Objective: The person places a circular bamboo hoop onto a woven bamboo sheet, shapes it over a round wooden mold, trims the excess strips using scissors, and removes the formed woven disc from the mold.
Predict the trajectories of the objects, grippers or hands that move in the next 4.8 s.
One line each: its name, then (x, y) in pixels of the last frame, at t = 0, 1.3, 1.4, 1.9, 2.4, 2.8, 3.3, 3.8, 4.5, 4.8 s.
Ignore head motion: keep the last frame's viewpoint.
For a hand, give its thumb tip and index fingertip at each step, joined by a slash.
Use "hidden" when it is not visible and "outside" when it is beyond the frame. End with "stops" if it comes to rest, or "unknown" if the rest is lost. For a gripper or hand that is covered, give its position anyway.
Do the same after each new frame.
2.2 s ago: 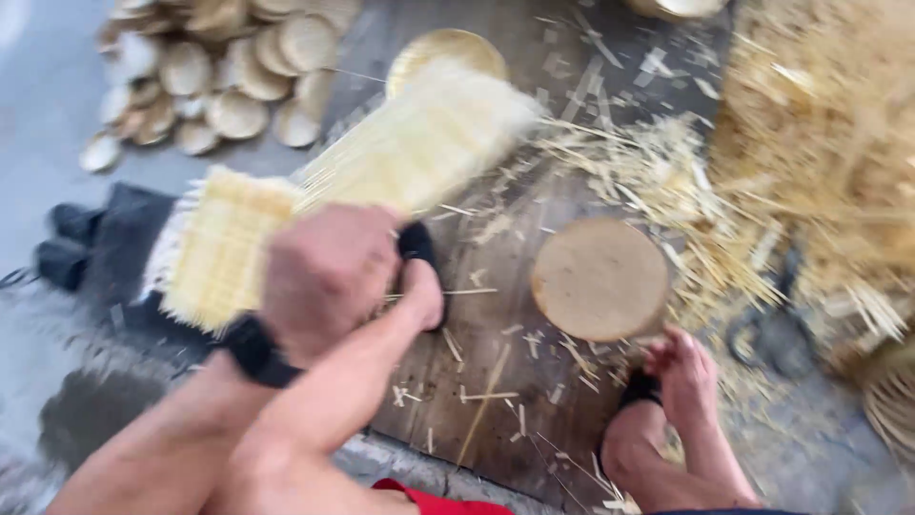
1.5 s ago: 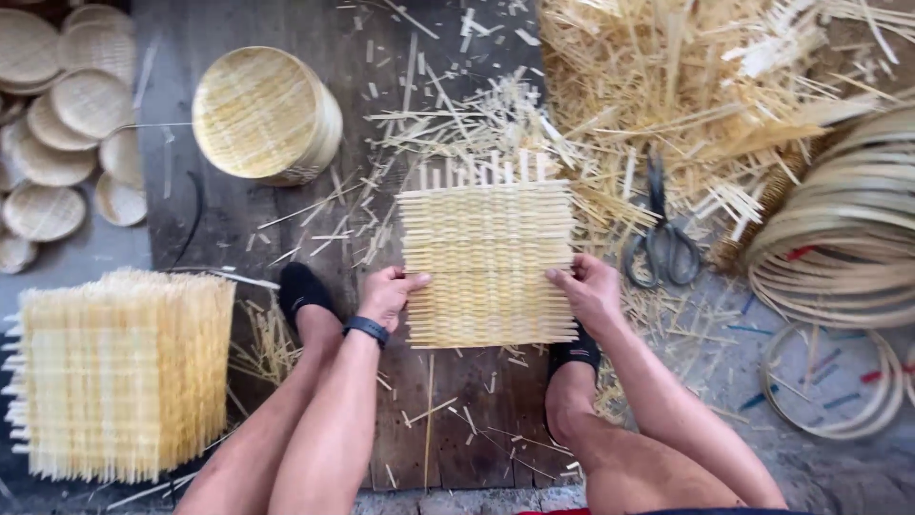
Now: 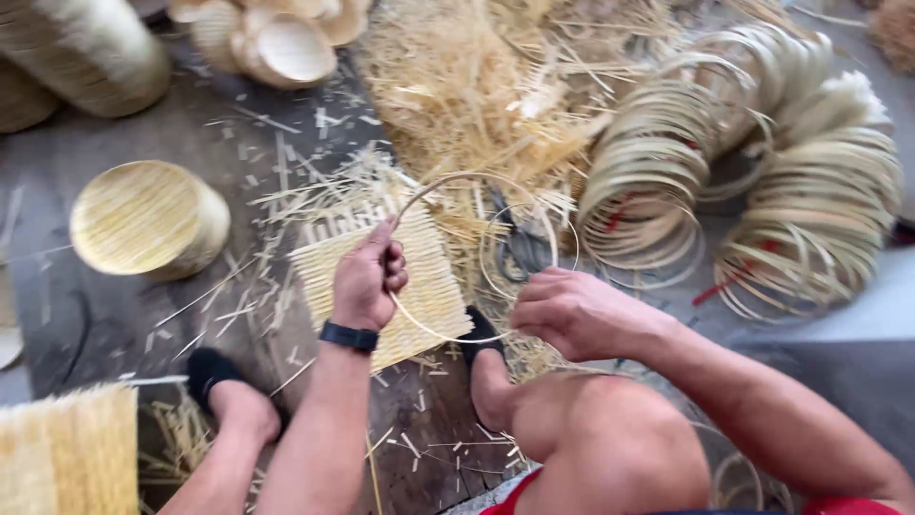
circular bamboo hoop: (472, 257) (419, 296) (413, 295) (377, 287) (390, 304) (392, 309) (396, 314) (395, 315) (398, 305) (393, 301)
circular bamboo hoop: (529, 255) hidden hidden (512, 242) stops
left hand: (378, 224)/(398, 222) (294, 275)/(321, 281) (306, 268)/(322, 287) (279, 294)/(297, 297) (334, 323)/(327, 321) (334, 327)/(326, 325) (340, 340)/(334, 339) (343, 344)/(336, 341) (354, 253)/(357, 251) (353, 246)/(361, 247)
right hand: (523, 338)/(511, 327) (449, 212)/(437, 223) (448, 223)/(435, 232) (440, 256)/(437, 253) (436, 276)/(434, 262) (435, 282)/(436, 273) (439, 290)/(441, 280) (432, 284)/(436, 272) (380, 347)/(359, 312) (374, 343)/(355, 305)

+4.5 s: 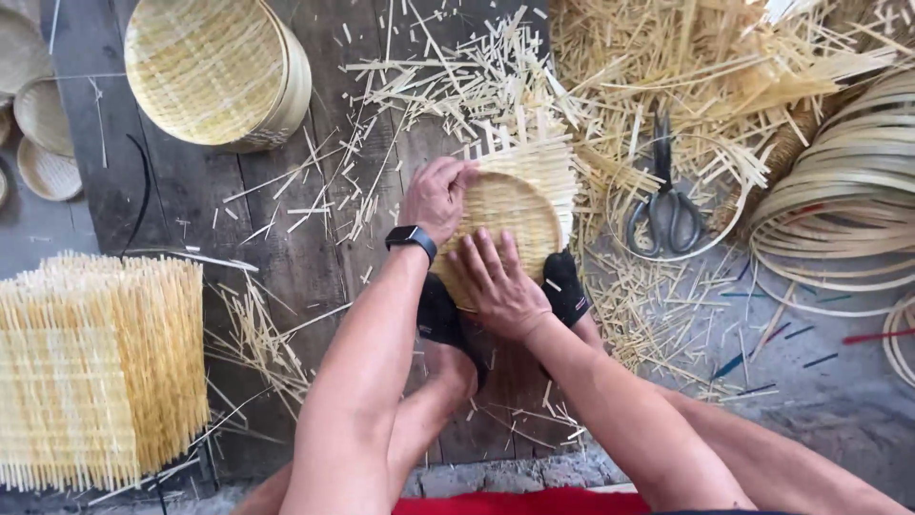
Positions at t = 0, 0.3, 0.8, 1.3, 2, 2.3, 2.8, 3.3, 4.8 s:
woven bamboo sheet: (500, 229) (503, 230) (491, 246) (483, 266) (480, 257) (490, 267) (488, 269) (479, 278) (486, 220)
circular bamboo hoop: (496, 240) (495, 238) (489, 246) (481, 263) (478, 256) (487, 265) (489, 266) (477, 262) (479, 224)
round wooden mold: hidden hidden hidden hidden hidden hidden hidden (475, 272) (479, 227)
large metal scissors: (663, 197) (663, 197) (663, 197) (663, 197) (663, 197) (663, 197) (663, 197) (663, 197) (661, 228)
left hand: (468, 168)/(470, 162) (468, 155)/(477, 155) (478, 168)/(474, 171) (477, 182)/(471, 184) (469, 180)/(464, 191) (436, 177)/(419, 166) (420, 234)/(424, 243) (468, 246)/(450, 215) (505, 235)/(487, 195)
right hand: (466, 298)/(454, 251) (465, 301)/(455, 248) (511, 168)/(509, 168) (527, 182)/(531, 201) (518, 180)/(519, 209) (459, 185)/(474, 187) (430, 215)/(456, 203) (749, 294)/(756, 286) (653, 257)/(653, 254)

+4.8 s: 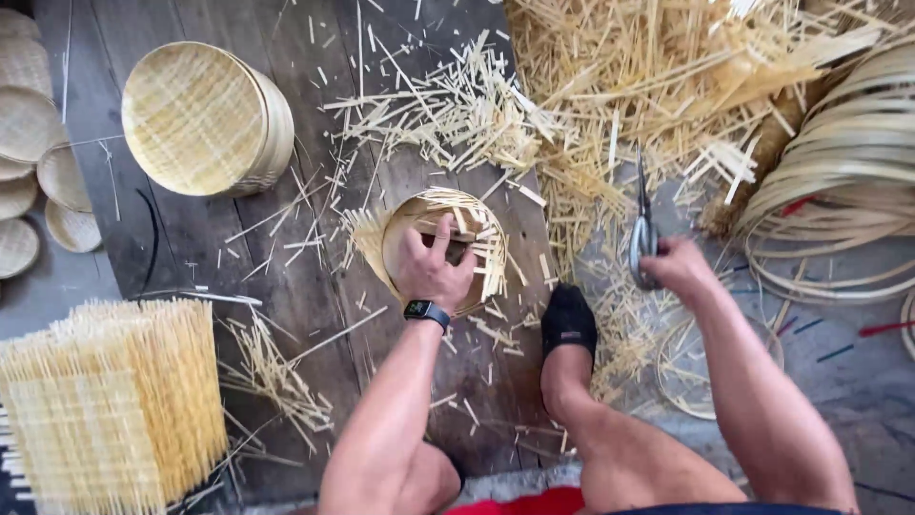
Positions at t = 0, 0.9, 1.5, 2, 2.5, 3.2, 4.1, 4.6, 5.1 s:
woven bamboo sheet: (440, 252) (437, 267) (459, 273) (474, 276) (472, 262) (477, 265) (471, 273) (479, 276) (478, 280)
circular bamboo hoop: (443, 252) (440, 268) (463, 273) (476, 276) (472, 265) (477, 268) (471, 276) (480, 279) (478, 280)
round wooden mold: (443, 255) (440, 270) (463, 273) (476, 278) (472, 267) (477, 269) (473, 277) stops
large metal scissors: (643, 232) (576, 273) (555, 236) (556, 245) (562, 229) (549, 232) (549, 237) (552, 244) (606, 223)
left hand: (471, 259)/(447, 224) (472, 262)/(438, 228) (494, 282)/(479, 246) (490, 300)/(502, 258) (507, 279)/(496, 233) (490, 310)/(509, 278) (499, 292)/(468, 236) (500, 305)/(487, 241) (498, 311)/(488, 251)
right hand: (637, 262)/(638, 258) (567, 302)/(600, 285) (566, 259)/(590, 234) (571, 245)/(588, 225) (589, 243)/(597, 219) (572, 235)/(585, 213) (567, 259)/(583, 218) (557, 270)/(584, 231) (583, 247)/(594, 255)

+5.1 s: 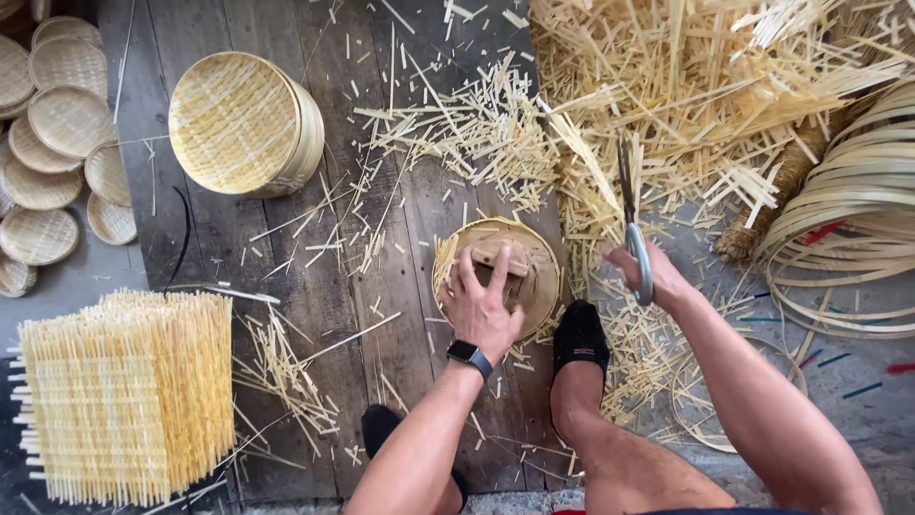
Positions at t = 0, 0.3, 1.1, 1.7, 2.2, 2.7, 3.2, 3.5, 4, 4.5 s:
woven bamboo sheet: (496, 279) (488, 283) (472, 310) (496, 275) (508, 268) (503, 266) (502, 271) (507, 268) (499, 281) (498, 280)
circular bamboo hoop: (496, 279) (488, 283) (472, 310) (496, 275) (508, 268) (502, 268) (502, 271) (507, 268) (499, 281) (498, 280)
round wooden mold: (496, 279) (489, 283) (474, 311) (496, 277) (509, 269) (504, 270) (502, 273) (507, 268) (501, 281) (499, 282)
large metal scissors: (632, 232) (640, 252) (543, 291) (574, 262) (579, 240) (583, 231) (589, 240) (580, 232) (591, 247) (586, 243)
left hand: (515, 311)/(508, 250) (483, 309)/(518, 268) (465, 328)/(504, 316) (516, 290)/(489, 244) (519, 293)/(515, 238) (504, 301)/(531, 250) (530, 290)/(467, 227) (528, 301)/(487, 222) (498, 324)/(517, 239) (493, 324)/(531, 255)
right hand: (606, 254)/(617, 263) (579, 292)/(592, 296) (552, 303)/(571, 304) (592, 291)/(618, 267) (601, 257)/(624, 238) (612, 246)/(625, 233) (615, 249)/(628, 236) (598, 247)/(621, 231) (624, 257)/(627, 233) (609, 256)/(624, 242)

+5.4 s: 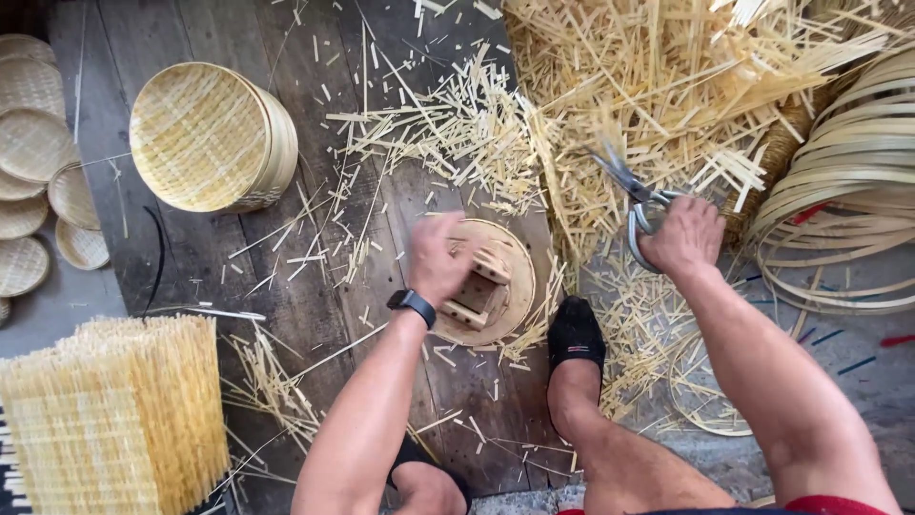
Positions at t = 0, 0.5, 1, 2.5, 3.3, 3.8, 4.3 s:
woven bamboo sheet: (475, 282) (483, 282) (480, 289) (461, 276) (478, 260) (469, 292) (473, 274)
circular bamboo hoop: (475, 282) (483, 282) (480, 289) (461, 276) (478, 260) (469, 292) (473, 274)
round wooden mold: (476, 283) (483, 284) (479, 292) (462, 275) (488, 266) (473, 297) (480, 280)
left hand: (481, 242)/(464, 217) (479, 227)/(472, 221) (424, 279)/(413, 274) (436, 314)/(437, 307) (433, 242)/(437, 238) (420, 269)/(423, 269) (417, 264)/(435, 265)
right hand: (642, 233)/(681, 210) (533, 264)/(537, 264) (534, 283)/(545, 285) (519, 288)/(527, 283) (481, 304)/(528, 241) (461, 346)/(511, 250) (474, 327)/(508, 244)

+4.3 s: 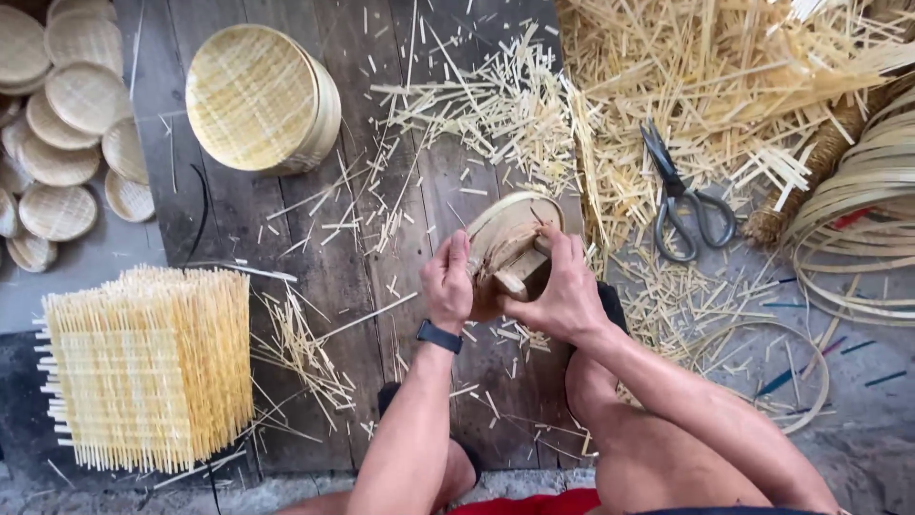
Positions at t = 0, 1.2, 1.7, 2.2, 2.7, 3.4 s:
woven bamboo sheet: (510, 253) (463, 272) (230, 104) (240, 98) (249, 106) (249, 89)
circular bamboo hoop: (510, 253) (463, 272) (230, 104) (240, 98) (249, 106) (249, 89)
round wooden mold: (515, 262) (608, 275) (604, 274) (573, 270) (510, 265) (501, 244)
left hand: (457, 238)/(472, 243) (440, 343)/(470, 320) (268, 183)/(276, 165) (270, 169)/(272, 149) (443, 268)/(444, 261) (295, 161)/(279, 134)
right hand: (506, 303)/(548, 227) (626, 309)/(643, 249) (622, 304)/(642, 250) (600, 293)/(600, 246) (579, 257)/(551, 248) (574, 289)/(564, 291)

